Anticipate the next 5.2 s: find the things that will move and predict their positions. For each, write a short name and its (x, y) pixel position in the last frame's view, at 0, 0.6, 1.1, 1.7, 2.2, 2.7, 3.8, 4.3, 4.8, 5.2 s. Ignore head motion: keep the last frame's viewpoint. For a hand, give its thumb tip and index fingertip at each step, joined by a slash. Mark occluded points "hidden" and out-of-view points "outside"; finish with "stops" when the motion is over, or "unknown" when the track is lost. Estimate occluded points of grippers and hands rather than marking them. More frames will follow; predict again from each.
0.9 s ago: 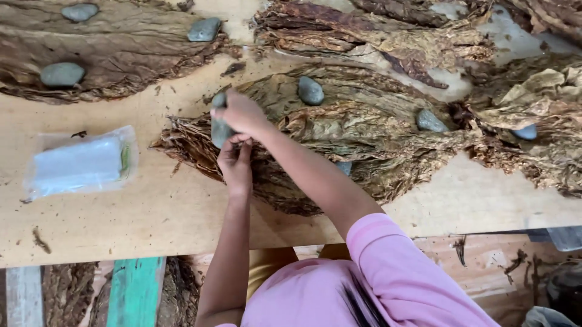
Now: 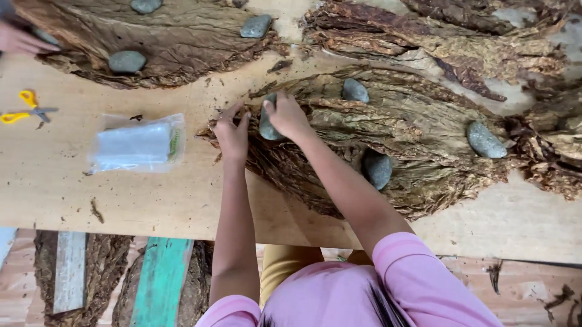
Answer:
dark grey stone: (376, 168) (376, 168) (376, 168) (376, 168) (376, 168) (376, 168) (378, 182) (369, 176) (362, 170) (362, 170)
greenish-brown tobacco leaf: (368, 127) (366, 123) (357, 118) (357, 120) (358, 129) (365, 126) (363, 134) (361, 134) (359, 136) (363, 134)
left hand: (247, 112)/(242, 101) (245, 111)/(240, 100) (344, 141)/(348, 125) (341, 159)/(354, 155) (341, 172)/(345, 168) (344, 163)/(349, 158) (347, 188)/(347, 182) (323, 167)/(327, 162) (309, 190)/(312, 188) (353, 141)/(358, 126)
right hand: (262, 103)/(275, 95) (262, 99)/(275, 90) (390, 108)/(394, 99) (413, 90)/(407, 88) (396, 79)/(397, 80) (386, 157)/(383, 153) (375, 188)/(379, 165) (333, 176)/(341, 161) (319, 190)/(319, 187) (314, 204)/(316, 191)

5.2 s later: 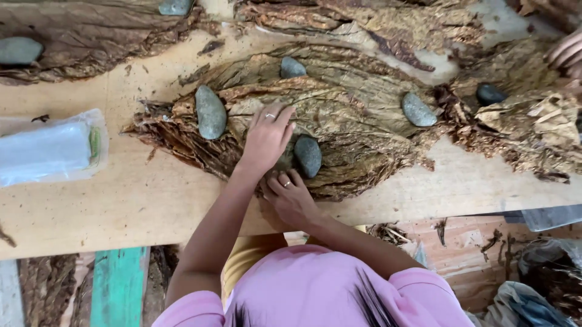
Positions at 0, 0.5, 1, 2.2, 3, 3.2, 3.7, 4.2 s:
small blue-grey stone: (292, 67) (289, 66) (313, 46) (286, 121) (301, 70) (301, 71) (294, 70) (307, 78)
left hand: (294, 127)/(296, 111) (300, 134)/(299, 106) (299, 133)/(298, 107) (299, 56)/(300, 45) (289, 58)/(286, 56) (278, 57)/(274, 54) (274, 63)/(278, 62) (279, 186)/(295, 168)
right hand: (262, 196)/(263, 183) (285, 72)/(297, 58) (305, 50)/(313, 34) (286, 135)/(284, 111) (298, 80)/(304, 61) (298, 79)/(304, 60) (293, 77)/(298, 64) (298, 165)/(307, 140)

